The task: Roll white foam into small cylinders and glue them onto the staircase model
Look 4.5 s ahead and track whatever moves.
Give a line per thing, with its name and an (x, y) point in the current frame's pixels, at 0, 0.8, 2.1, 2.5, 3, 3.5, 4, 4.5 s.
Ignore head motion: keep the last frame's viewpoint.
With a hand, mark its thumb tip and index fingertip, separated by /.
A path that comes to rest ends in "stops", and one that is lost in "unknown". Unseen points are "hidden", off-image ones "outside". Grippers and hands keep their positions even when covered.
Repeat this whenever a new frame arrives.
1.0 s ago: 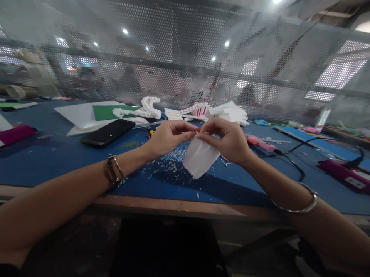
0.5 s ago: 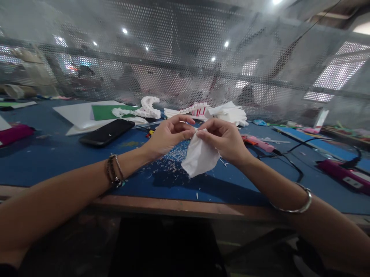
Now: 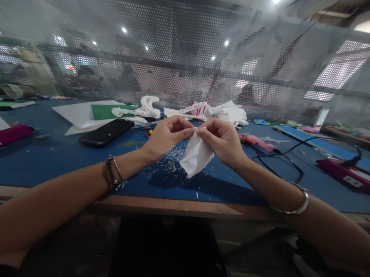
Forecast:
thin white foam sheet piece: (197, 155) (195, 153) (199, 157) (201, 156) (198, 158) (199, 157) (199, 162) (202, 153)
left hand: (198, 132)/(192, 129) (200, 132)/(198, 126) (199, 127)/(198, 130) (202, 134)/(199, 131) (201, 132)/(195, 136) (200, 133)/(194, 137) (201, 139)/(195, 139) (200, 133)/(193, 133)
right hand: (196, 131)/(201, 133) (199, 128)/(202, 130) (198, 130)/(201, 129) (199, 131)/(206, 132) (201, 132)/(197, 130) (203, 134)/(198, 135) (200, 136)/(206, 138) (200, 132)/(201, 124)

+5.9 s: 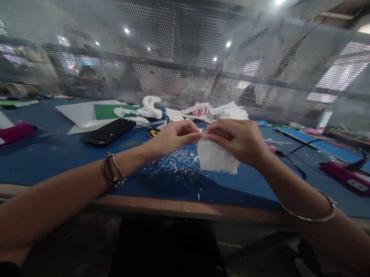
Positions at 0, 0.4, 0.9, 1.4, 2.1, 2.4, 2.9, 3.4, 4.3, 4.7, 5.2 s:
thin white foam sheet piece: (216, 155) (206, 155) (205, 166) (207, 168) (204, 155) (203, 154) (201, 158) (199, 159) (198, 162) (196, 168) (201, 160)
left hand: (204, 137)/(197, 139) (207, 138)/(205, 140) (205, 144)/(198, 148) (208, 141)/(199, 142) (205, 136)/(201, 135) (204, 136)/(202, 135) (208, 137)/(206, 137) (205, 134)/(205, 138) (209, 143)/(200, 148) (205, 149)/(196, 153) (206, 135)/(205, 139)
right hand: (207, 134)/(205, 139) (206, 134)/(210, 139) (200, 140)/(208, 144) (200, 138)/(201, 139) (204, 133)/(203, 132) (206, 135)/(210, 137) (207, 135)/(213, 138) (206, 140)/(202, 136) (205, 139)/(211, 143) (200, 146)/(207, 148) (207, 136)/(209, 139)

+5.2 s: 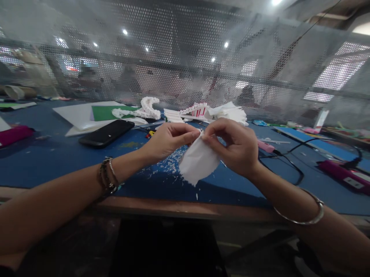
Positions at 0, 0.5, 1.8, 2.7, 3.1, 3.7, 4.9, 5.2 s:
thin white foam sheet piece: (198, 160) (198, 157) (202, 147) (200, 152) (199, 152) (195, 156) (204, 160) (205, 166)
left hand: (202, 136)/(202, 139) (204, 138)/(203, 135) (199, 138)/(202, 135) (201, 141)/(201, 140) (199, 145)/(198, 145) (200, 135)/(191, 133) (202, 152)/(195, 145) (202, 149)/(195, 144)
right hand: (204, 136)/(205, 139) (203, 135)/(203, 137) (203, 135)/(204, 136) (204, 138)/(205, 139) (204, 138)/(204, 140) (198, 142)/(194, 135) (199, 143)/(206, 147) (199, 140)/(204, 145)

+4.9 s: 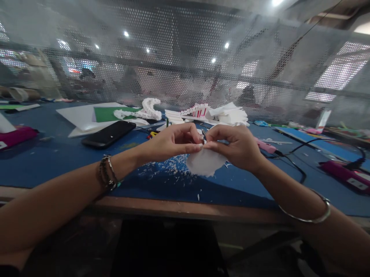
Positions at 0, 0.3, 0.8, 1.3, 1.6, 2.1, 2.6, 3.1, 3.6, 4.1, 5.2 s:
left hand: (204, 153)/(196, 145) (204, 149)/(197, 145) (203, 148)/(194, 144) (204, 144)/(198, 140) (205, 143)/(201, 139) (203, 139)/(202, 136) (202, 138)/(201, 136) (202, 141)/(199, 140) (198, 143)/(199, 143) (198, 147)/(197, 141) (201, 141)/(198, 136)
right hand: (201, 144)/(208, 148) (201, 141)/(206, 146) (201, 143)/(204, 144) (206, 138)/(205, 140) (204, 142)/(201, 144) (206, 138)/(206, 139) (207, 138)/(205, 139) (199, 144)/(197, 141) (201, 142)/(201, 145) (200, 147)/(204, 148) (201, 140)/(202, 140)

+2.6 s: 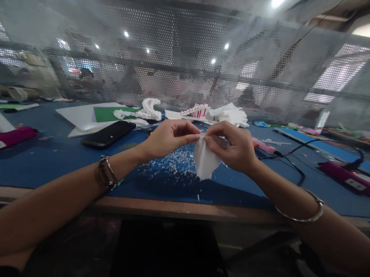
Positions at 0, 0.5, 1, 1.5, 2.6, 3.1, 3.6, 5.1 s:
thin white foam sheet piece: (205, 158) (207, 161) (208, 161) (203, 166) (200, 158) (201, 158) (200, 155) (202, 149)
left hand: (202, 139)/(201, 137) (202, 142)/(199, 140) (198, 144)/(199, 143) (198, 148)/(198, 141) (202, 141)/(198, 136) (198, 144)/(198, 133) (197, 145)/(200, 132) (195, 134)/(190, 120)
right hand: (207, 139)/(205, 140) (199, 145)/(197, 141) (201, 143)/(201, 145) (200, 147)/(204, 149) (201, 141)/(202, 141) (200, 141)/(201, 142) (199, 142)/(203, 141) (197, 141)/(203, 132)

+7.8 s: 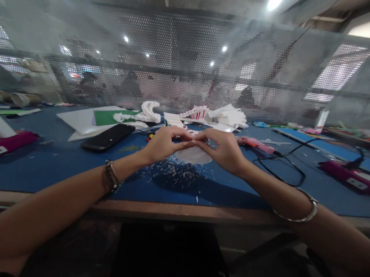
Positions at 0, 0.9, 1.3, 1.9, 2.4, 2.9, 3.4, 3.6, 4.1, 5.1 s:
left hand: (195, 144)/(194, 144) (194, 140)/(193, 142) (194, 141)/(195, 142) (198, 140)/(198, 140) (196, 138)/(202, 138) (197, 141)/(201, 138) (199, 140)/(201, 139) (200, 141)/(201, 133) (199, 140)/(196, 130) (196, 142)/(196, 139)
right hand: (195, 142)/(193, 145) (194, 145)/(191, 140) (196, 144)/(193, 143) (199, 140)/(199, 141) (198, 138)/(201, 139) (197, 139)/(201, 141) (201, 138)/(201, 138) (200, 137)/(203, 137) (198, 137)/(201, 137) (198, 142)/(200, 134)

